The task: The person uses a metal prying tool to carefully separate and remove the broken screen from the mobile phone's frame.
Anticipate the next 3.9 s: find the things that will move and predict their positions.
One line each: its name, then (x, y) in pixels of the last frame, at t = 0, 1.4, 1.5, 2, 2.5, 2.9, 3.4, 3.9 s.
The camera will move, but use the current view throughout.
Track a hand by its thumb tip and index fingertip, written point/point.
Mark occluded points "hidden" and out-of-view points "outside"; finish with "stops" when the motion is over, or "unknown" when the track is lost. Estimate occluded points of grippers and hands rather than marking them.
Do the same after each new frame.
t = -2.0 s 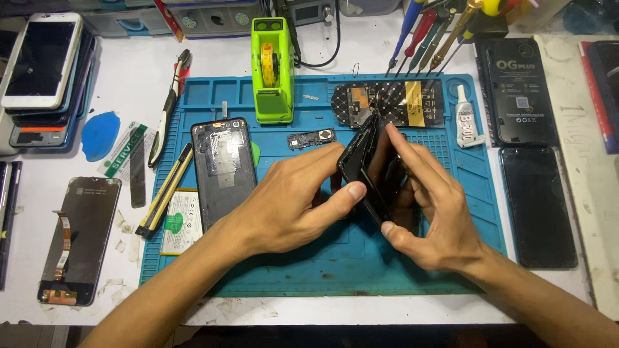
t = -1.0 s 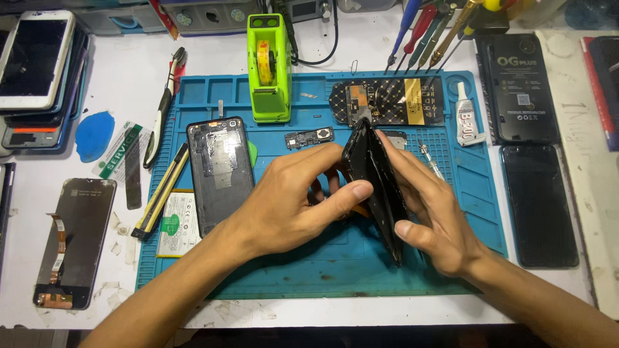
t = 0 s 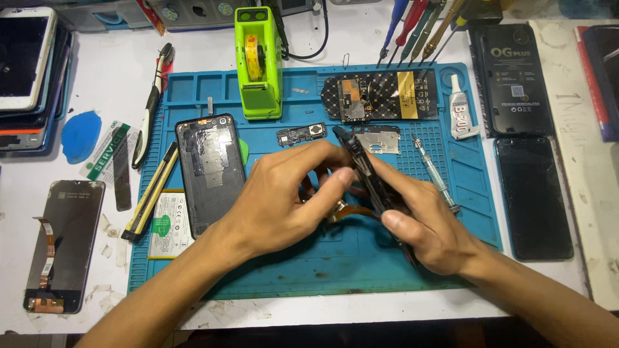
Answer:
black phone mid-frame: (369, 189) (360, 187) (360, 190) (360, 191) (357, 191) (350, 187) (358, 189) (353, 187)
broken phone screen with silver backing: (378, 190) (370, 188) (371, 187) (375, 184) (376, 182) (382, 175) (369, 184) (384, 175)
orange flex ribbon cable: (354, 211) hidden hidden hidden hidden (336, 223) (344, 217) (344, 230)
left hand: (346, 173)/(343, 175) (365, 191)/(347, 174) (365, 193)/(344, 179) (363, 188)/(343, 179) (354, 183)/(330, 182) (342, 172)/(336, 167) (355, 178)/(336, 175) (347, 181)/(326, 176)
right hand: (387, 212)/(351, 148) (376, 217)/(365, 137) (379, 220)/(366, 141) (383, 215)/(364, 146) (391, 208)/(364, 162) (396, 198)/(380, 188) (373, 220)/(366, 137) (399, 211)/(385, 198)

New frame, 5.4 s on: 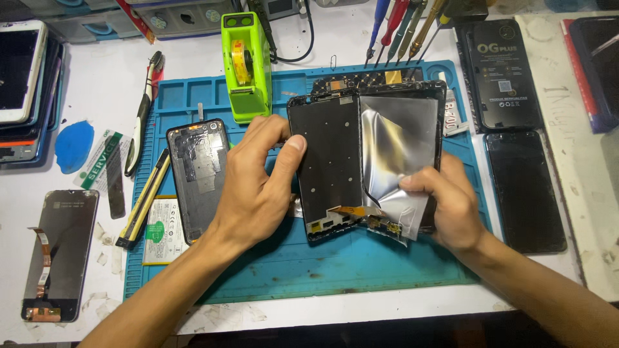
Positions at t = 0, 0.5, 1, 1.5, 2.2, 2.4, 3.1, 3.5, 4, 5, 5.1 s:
black phone mid-frame: (325, 166) (321, 177) (321, 182) (317, 170) (328, 183) (319, 183) (353, 173) (365, 156) (364, 159) (377, 137) (378, 136)
broken phone screen with silver backing: (399, 162) (374, 167) (370, 164) (374, 154) (367, 160) (363, 160) (386, 153) (399, 142) (395, 144) (412, 132) (415, 131)
orange flex ribbon cable: hidden (285, 171) (284, 170) (287, 176) (292, 184) (281, 177) (360, 199) (339, 198) (327, 206) (300, 142) (296, 146)
left hand: (296, 137)/(284, 161) (314, 150)/(291, 170) (319, 152)/(298, 168) (298, 132)/(286, 156) (339, 176)/(308, 174) (320, 157)/(298, 166) (341, 186)/(340, 162) (321, 184)/(329, 181) (330, 208)/(323, 203) (303, 152)/(297, 175) (300, 160)/(279, 180)
right hand: (405, 178)/(418, 186) (374, 184)/(367, 167) (346, 222)/(346, 180) (354, 190)/(355, 163) (347, 199)/(349, 189) (351, 209)/(354, 169) (364, 189)/(350, 162) (372, 180)/(351, 163) (372, 180)/(354, 164) (385, 162)/(358, 130) (385, 160)/(360, 130)

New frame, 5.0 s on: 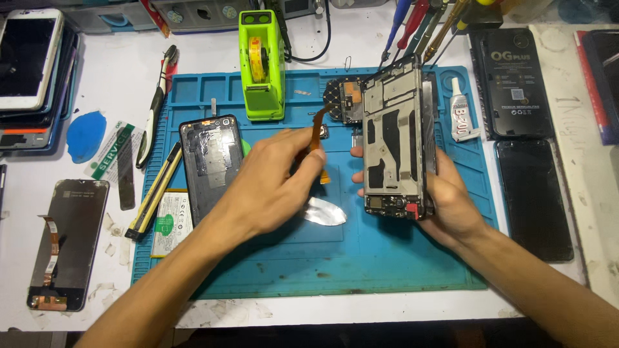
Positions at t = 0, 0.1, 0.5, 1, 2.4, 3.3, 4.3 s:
black phone mid-frame: (393, 138) (393, 138) (382, 147) (375, 142) (349, 121) (344, 127) (309, 99)
broken phone screen with silver backing: (428, 135) (432, 134) (419, 143) (417, 142) (418, 130) (421, 135) (417, 122)
left hand: (319, 151)/(312, 173) (313, 158)/(291, 177) (384, 225)/(375, 186) (371, 213)/(355, 209) (335, 135)/(351, 141) (327, 132)/(336, 123) (283, 103)/(298, 100)
right hand: (401, 163)/(372, 131) (401, 161)/(374, 131) (393, 175)/(375, 152) (380, 184)/(393, 154) (384, 177)/(382, 148) (375, 191)/(377, 159) (409, 149)/(426, 109)

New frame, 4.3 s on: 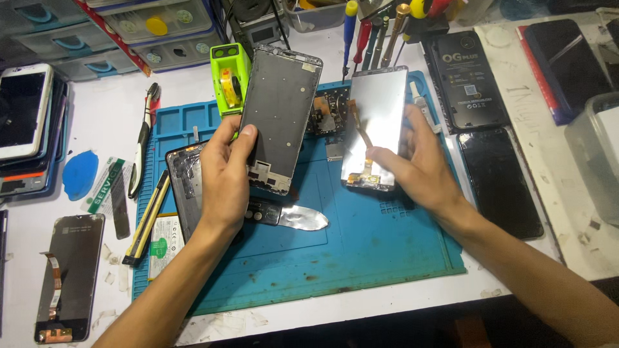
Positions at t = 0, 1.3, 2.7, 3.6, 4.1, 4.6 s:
black phone mid-frame: (276, 119) (290, 127) (261, 108) (263, 112) (277, 116) (292, 138)
broken phone screen with silver backing: (374, 128) (362, 136) stops
silver-teal precision screwdriver: hidden (415, 160) (342, 44) (340, 43) (327, 47) (317, 76)
left hand: (253, 125)/(267, 121) (262, 133)/(272, 133) (238, 114)/(254, 110) (240, 116)/(259, 114) (254, 121)/(271, 119) (271, 141)/(286, 140)
right hand: (373, 152)/(384, 115) (403, 176)/(441, 187) (339, 42)/(340, 39) (334, 42)/(332, 38) (322, 53)/(319, 51) (348, 72)/(337, 74)

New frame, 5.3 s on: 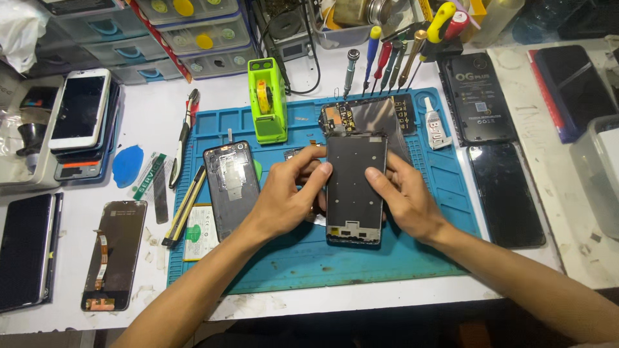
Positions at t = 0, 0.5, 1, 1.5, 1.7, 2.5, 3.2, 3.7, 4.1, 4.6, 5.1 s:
black phone mid-frame: (355, 190) (364, 194) (369, 191) (367, 193) (369, 191) (369, 197) (369, 201) stops
left hand: (326, 168)/(339, 162) (333, 176)/(341, 133) (340, 205)/(346, 123) (333, 181)/(343, 125) (343, 203)/(344, 121) (332, 180)/(347, 139) (326, 169)/(343, 148) (333, 184)/(344, 150) (333, 196)/(343, 151) (332, 182)/(342, 151) (327, 172)/(332, 159)
right hand: (368, 170)/(358, 175) (358, 184)/(350, 179) (366, 179)/(352, 167) (363, 184)/(351, 170) (365, 182)/(356, 174) (370, 184)/(352, 173) (366, 190)/(342, 192) (369, 194)/(349, 191) (368, 196)/(346, 196) (367, 194)/(343, 197) (364, 193)/(336, 197)

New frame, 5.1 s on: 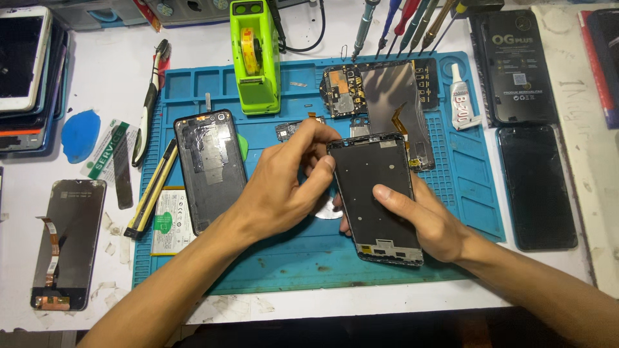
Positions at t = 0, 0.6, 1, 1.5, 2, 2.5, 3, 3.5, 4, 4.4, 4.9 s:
black phone mid-frame: (375, 199) (377, 201) (378, 200) (384, 197) (383, 198) (384, 196) (378, 198) (383, 196) (388, 204) stops
left hand: (330, 161)/(336, 146) (325, 155)/(333, 153) (325, 156)/(333, 149) (336, 160)/(338, 144) (326, 145)/(325, 156) (333, 153)/(327, 153) (309, 142)/(306, 150) (330, 151)/(332, 145) (330, 149)/(328, 166) (331, 147)/(329, 168) (324, 151)/(324, 168)
right hand: (373, 188)/(339, 189) (374, 188)/(340, 190) (374, 186)/(339, 187) (385, 180)/(343, 186) (381, 181)/(346, 194) (381, 180)/(345, 184) (373, 186)/(342, 190) (378, 182)/(344, 184) (381, 189)/(348, 199) (382, 186)/(352, 196) (381, 182)/(350, 193)

